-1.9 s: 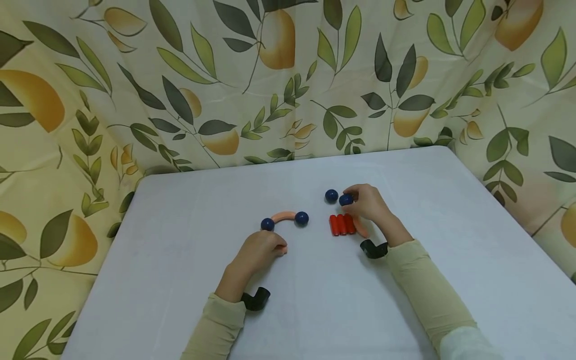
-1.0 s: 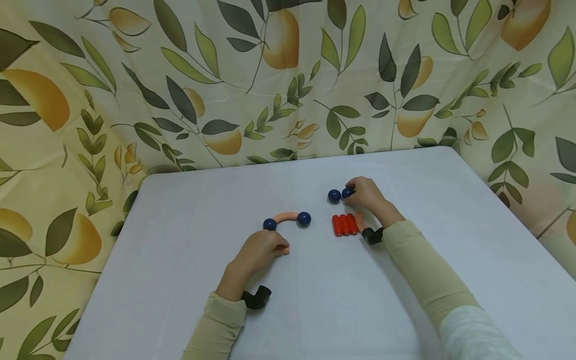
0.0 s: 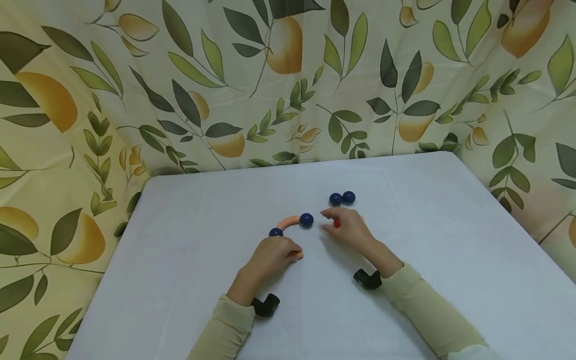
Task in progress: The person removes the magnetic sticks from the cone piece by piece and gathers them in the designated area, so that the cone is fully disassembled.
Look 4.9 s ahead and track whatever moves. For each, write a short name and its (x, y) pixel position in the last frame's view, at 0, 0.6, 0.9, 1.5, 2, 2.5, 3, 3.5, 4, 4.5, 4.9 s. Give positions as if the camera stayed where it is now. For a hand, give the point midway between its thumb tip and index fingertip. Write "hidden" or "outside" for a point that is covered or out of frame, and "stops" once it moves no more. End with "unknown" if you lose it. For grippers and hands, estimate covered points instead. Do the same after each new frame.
curved peach magnetic stick: (295, 255) (287, 252) (286, 252) (297, 254) (328, 240) (364, 225) (376, 227) (372, 226) stops
dark blue magnetic ball: (275, 234) (277, 236) (278, 236) (280, 238) (282, 237) (282, 237) (282, 237) (282, 237) (282, 238) (285, 241) (292, 240)
dark blue magnetic ball: (306, 220) (306, 220) (306, 220) (309, 219) (310, 219) (309, 219) (309, 219) (308, 218) (306, 217) (299, 213) (293, 213)
left hand: (310, 255) (292, 234) stops
right hand: (332, 220) (302, 253) (299, 254) (310, 255) (343, 242) (376, 228) (388, 230) (384, 229) (378, 223) (320, 240) (301, 245)

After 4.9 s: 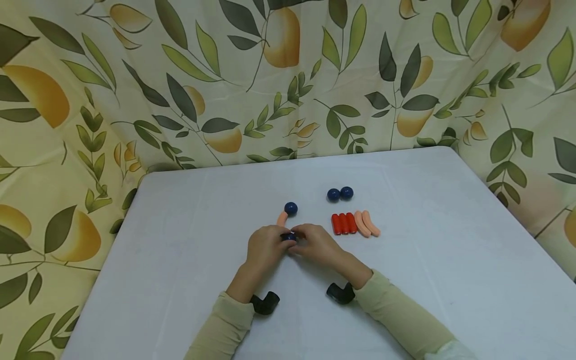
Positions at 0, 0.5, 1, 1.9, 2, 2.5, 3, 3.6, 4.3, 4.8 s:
dark blue magnetic ball: (290, 237) (293, 241) (300, 243) (303, 243) (303, 242) (325, 224) (358, 195) (366, 192) (359, 191) hidden
curved peach magnetic stick: (282, 219) (281, 228) (286, 240) (287, 241) (287, 242) (286, 239) (286, 238) (286, 238) (287, 238) (292, 242)
dark blue magnetic ball: (291, 209) (285, 211) (279, 218) (278, 218) (279, 219) (279, 219) (280, 219) (279, 219) (279, 220) (284, 223)
left hand: (303, 238) (292, 225) (298, 239) (304, 243) (305, 243) (304, 246) (304, 244) (304, 244) (304, 245) (308, 250)
right hand: (299, 241) (297, 243) (307, 244) (309, 244) (310, 244) (334, 222) (364, 195) (373, 191) (367, 189) (353, 197)

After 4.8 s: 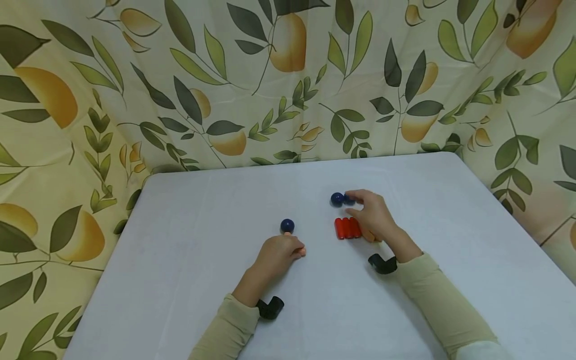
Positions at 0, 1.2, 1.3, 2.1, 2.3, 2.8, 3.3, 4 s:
curved peach magnetic stick: (295, 245) (294, 244) (294, 244) (320, 242) (336, 238) (377, 219) (390, 223) (386, 225)
dark blue magnetic ball: (287, 226) (288, 226) (289, 226) (302, 217) (309, 213) (319, 205) (323, 200) (324, 199)
left hand: (311, 254) (298, 221) (299, 222) (312, 214) (319, 209) (330, 201) (333, 196) (335, 194)
right hand: (357, 201) (307, 249) (308, 249) (335, 247) (352, 242) (390, 224) (402, 228) (400, 229)

